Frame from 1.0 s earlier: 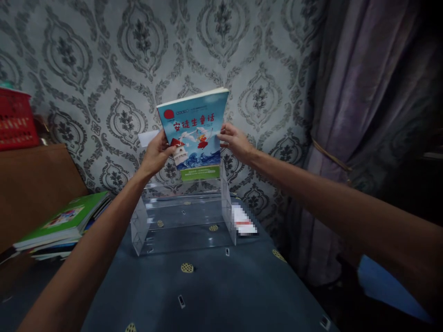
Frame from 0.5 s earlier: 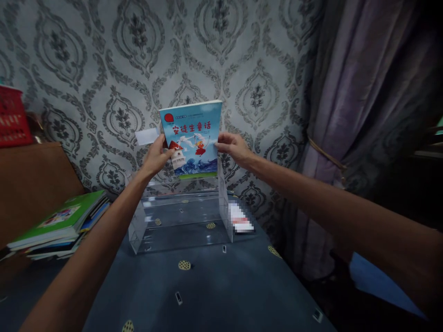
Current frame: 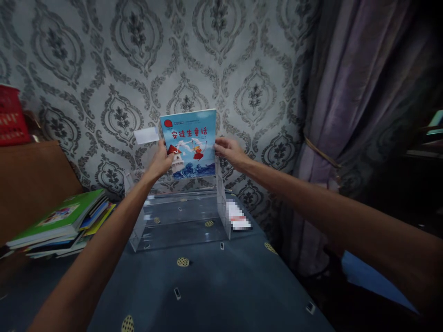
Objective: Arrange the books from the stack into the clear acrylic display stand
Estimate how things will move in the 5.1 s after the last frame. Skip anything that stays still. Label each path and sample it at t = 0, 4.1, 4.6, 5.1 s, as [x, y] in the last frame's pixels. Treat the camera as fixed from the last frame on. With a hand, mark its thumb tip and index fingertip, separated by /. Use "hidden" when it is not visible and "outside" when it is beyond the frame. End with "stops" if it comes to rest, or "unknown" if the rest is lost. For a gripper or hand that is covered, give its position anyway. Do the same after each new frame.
right hand: [211, 148]/[210, 143] [210, 117]/[202, 135] [204, 130]/[205, 130] [227, 127]/[221, 144]

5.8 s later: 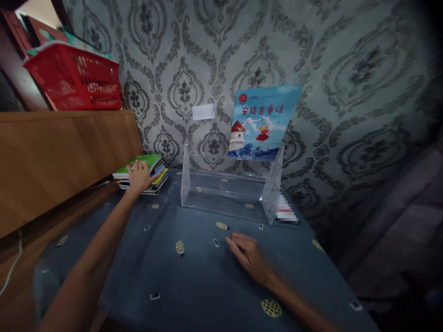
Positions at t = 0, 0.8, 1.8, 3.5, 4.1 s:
green illustrated book: [138, 166] [139, 167] [138, 188] [159, 237] [164, 241]
left hand: [159, 171]/[148, 164] [148, 180]/[144, 169] [149, 202]/[148, 195] [127, 162]/[126, 160] [150, 215]/[152, 210]

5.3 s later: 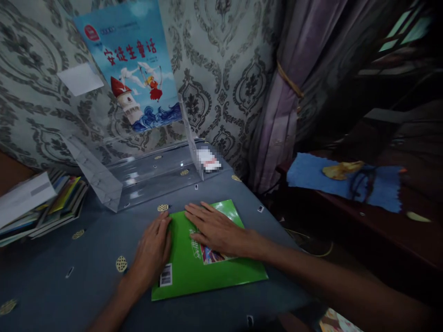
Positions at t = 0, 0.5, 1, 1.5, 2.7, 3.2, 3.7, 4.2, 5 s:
green illustrated book: [206, 249] [207, 246] [202, 243] [200, 239] [200, 241] [202, 243] [200, 244] [197, 250] [173, 261]
left hand: [169, 231]/[174, 221] [168, 232]/[173, 220] [166, 233]/[170, 224] [210, 290]/[211, 243] [180, 237]/[187, 225] [181, 236]/[185, 226] [179, 237]/[184, 227] [176, 236]/[175, 219] [163, 219]/[167, 202]
right hand: [189, 237]/[181, 215] [212, 220]/[204, 202] [202, 212]/[194, 200] [205, 207]/[196, 198] [166, 231]/[164, 209] [201, 211]/[198, 194] [217, 235]/[212, 211] [234, 289]/[222, 251] [211, 316]/[196, 290]

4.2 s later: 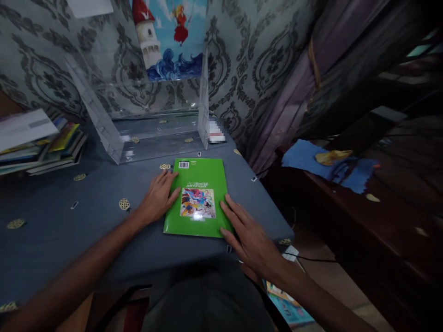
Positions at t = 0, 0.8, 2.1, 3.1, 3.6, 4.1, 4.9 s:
green illustrated book: [198, 197] [187, 188] [202, 208] [200, 193] [199, 198] [198, 185] [198, 185]
left hand: [178, 188]/[178, 175] [185, 154]/[183, 147] [175, 184]/[181, 183] [229, 249]/[243, 230] [228, 243]/[243, 227] [225, 220]/[237, 207] [227, 218]/[236, 205]
right hand: [223, 228]/[218, 202] [205, 238]/[195, 222] [204, 171]/[191, 164] [208, 162]/[198, 160] [206, 166]/[196, 162] [206, 166]/[197, 163] [187, 165]/[179, 157]

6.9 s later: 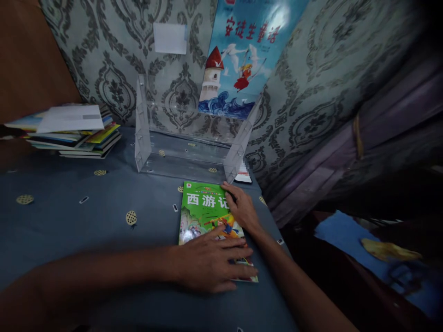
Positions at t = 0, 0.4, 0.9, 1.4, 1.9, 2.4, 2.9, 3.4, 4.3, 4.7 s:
green illustrated book: [213, 227] [212, 225] [212, 225] [213, 227] [213, 228] [213, 227] [213, 227] [207, 228] [185, 223] [186, 224]
left hand: [239, 288]/[255, 273] [239, 292]/[248, 271] [238, 267]/[231, 259] [198, 193]/[202, 192] [198, 193]/[203, 193] [198, 193]/[203, 193] [198, 193]/[202, 193] [197, 193]/[202, 192] [225, 226]/[218, 217] [226, 224]/[219, 216]
right hand: [226, 193]/[218, 186] [228, 209]/[220, 199] [235, 239]/[225, 221] [234, 237]/[225, 221] [226, 198]/[221, 187] [229, 210]/[224, 197] [240, 235]/[232, 219] [240, 254]/[232, 237] [265, 209]/[250, 202] [267, 212]/[258, 196]

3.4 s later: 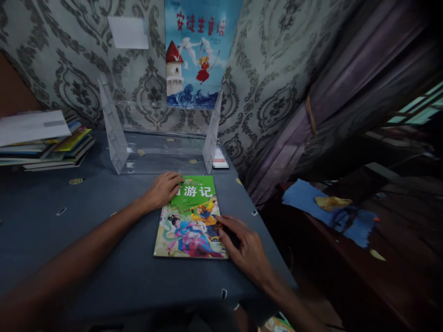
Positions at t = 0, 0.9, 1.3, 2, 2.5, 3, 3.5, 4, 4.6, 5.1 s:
green illustrated book: [192, 215] [170, 215] [171, 214] [174, 211] [170, 216] [171, 220] [175, 215] [177, 215] [182, 219] [186, 217]
left hand: [179, 185]/[184, 184] [207, 209]/[201, 203] [207, 207]/[201, 202] [192, 235]/[197, 212] [165, 266]/[180, 235] [165, 264]/[177, 237] [161, 207]/[164, 194] [162, 188]/[161, 182] [163, 187]/[159, 185] [165, 185]/[163, 183]
right hand: [220, 230]/[213, 218] [236, 187]/[225, 184] [237, 189]/[230, 178] [218, 197]/[213, 192] [210, 203]/[204, 193] [184, 268]/[172, 255] [196, 222]/[192, 214] [197, 201]/[193, 190] [194, 193]/[191, 185] [194, 191]/[192, 181]

